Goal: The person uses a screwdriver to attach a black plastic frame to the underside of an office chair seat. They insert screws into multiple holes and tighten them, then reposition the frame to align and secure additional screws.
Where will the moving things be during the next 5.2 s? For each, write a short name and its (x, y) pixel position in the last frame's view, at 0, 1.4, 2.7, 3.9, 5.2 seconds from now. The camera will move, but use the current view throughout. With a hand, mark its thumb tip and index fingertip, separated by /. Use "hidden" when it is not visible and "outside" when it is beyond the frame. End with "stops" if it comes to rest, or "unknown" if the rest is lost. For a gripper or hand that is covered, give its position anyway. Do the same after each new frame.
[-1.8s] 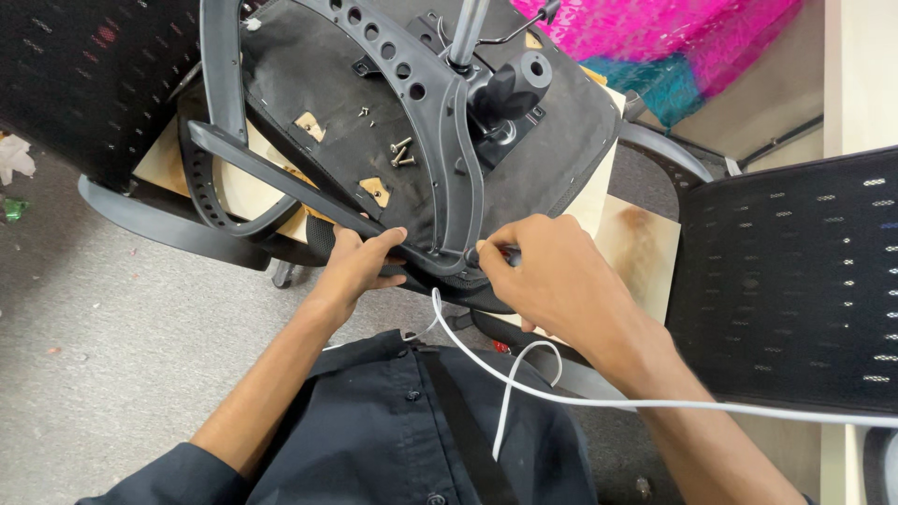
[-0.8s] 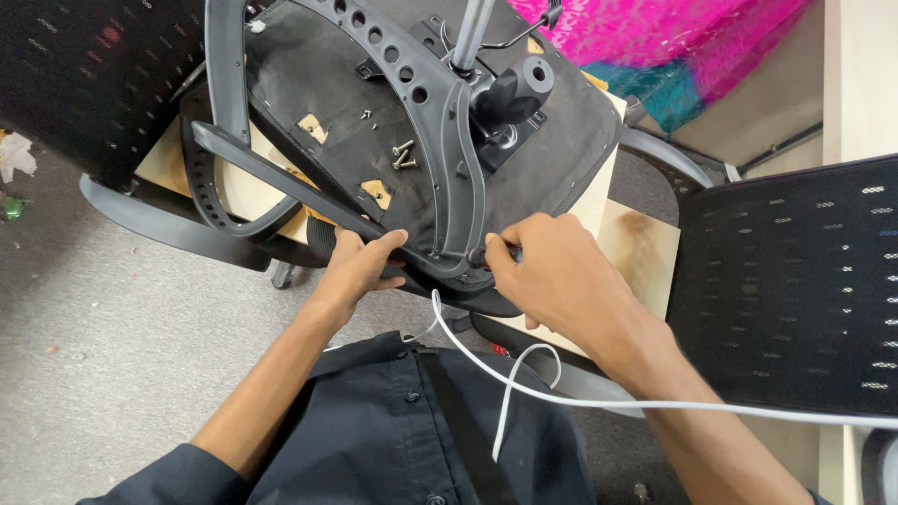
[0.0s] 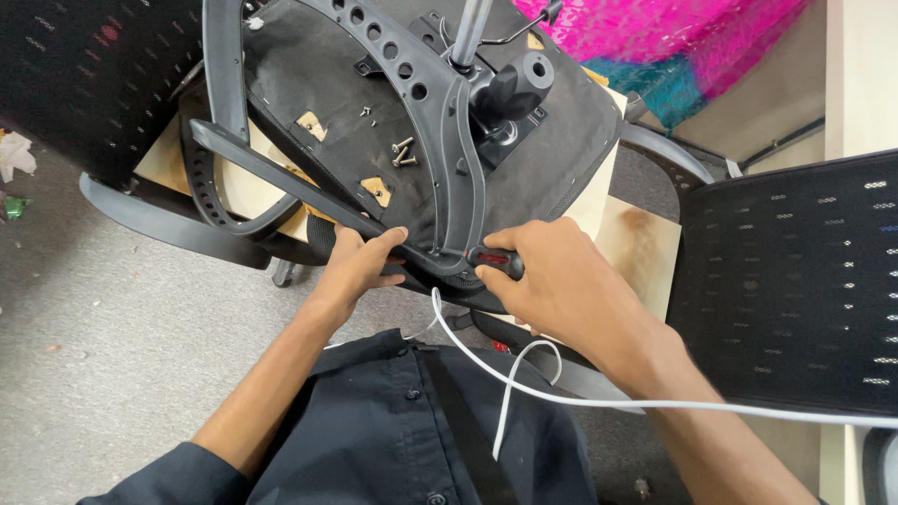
right hand: (480, 274)/(492, 246) (478, 262)/(493, 254) (503, 282)/(488, 240) (504, 287)/(492, 245) (498, 276)/(492, 245)

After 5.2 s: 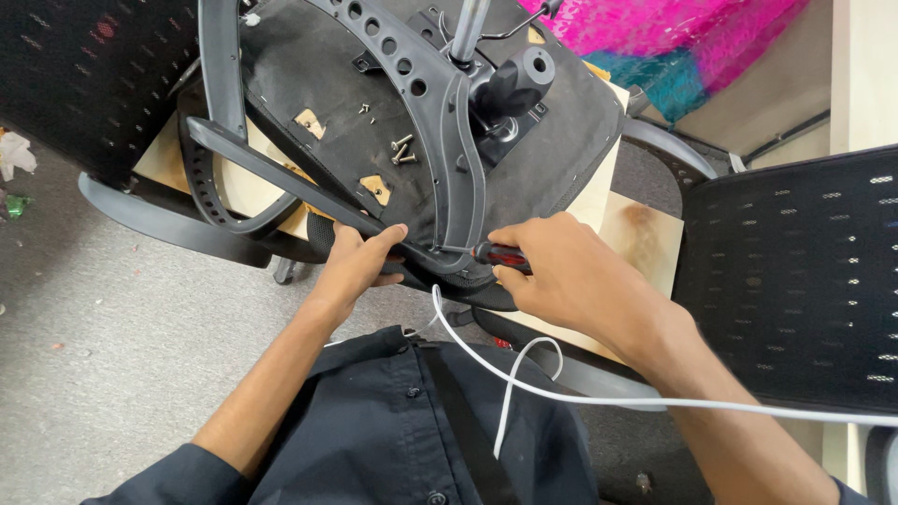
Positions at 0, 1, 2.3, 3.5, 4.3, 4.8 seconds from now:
left hand: (403, 228)/(365, 217) (403, 221)/(359, 204) (437, 219)/(427, 221) stops
right hand: (499, 275)/(493, 244) (505, 284)/(500, 245) (469, 289)/(506, 275) (482, 295)/(492, 253) (499, 238)/(503, 268) (481, 290)/(491, 258)

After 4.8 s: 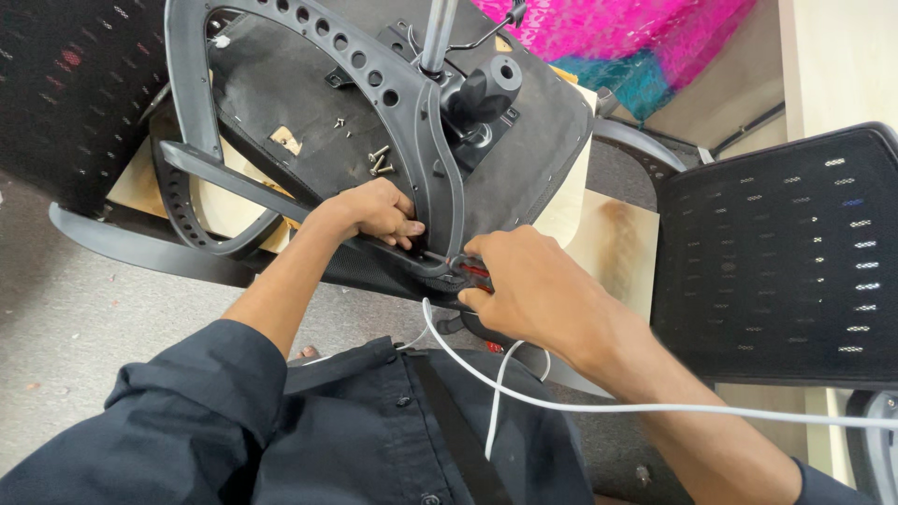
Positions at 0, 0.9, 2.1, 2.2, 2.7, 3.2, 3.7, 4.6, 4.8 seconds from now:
right hand: (464, 296)/(473, 264) (463, 252)/(484, 285) (454, 258)/(469, 263) (453, 271)/(471, 265) (465, 276)/(478, 283) (451, 272)/(467, 268) (462, 274)/(470, 275) (458, 274)/(474, 274) (460, 258)/(484, 275)

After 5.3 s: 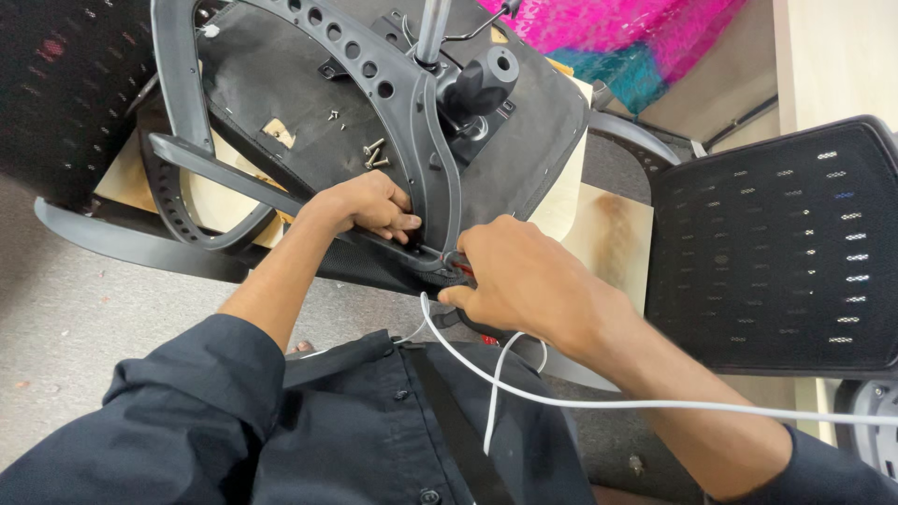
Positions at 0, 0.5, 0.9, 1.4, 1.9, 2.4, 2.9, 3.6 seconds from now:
red and black screwdriver: (459, 265) (452, 253) (465, 254) (442, 253) (445, 255) (454, 263) (439, 257) (443, 257)
right hand: (446, 295)/(479, 277) (465, 242)/(485, 259) (458, 272)/(470, 238) (451, 264)/(457, 261) (446, 252)/(472, 275) (465, 286)/(464, 268) (441, 265)/(463, 275) (464, 270)/(467, 264)

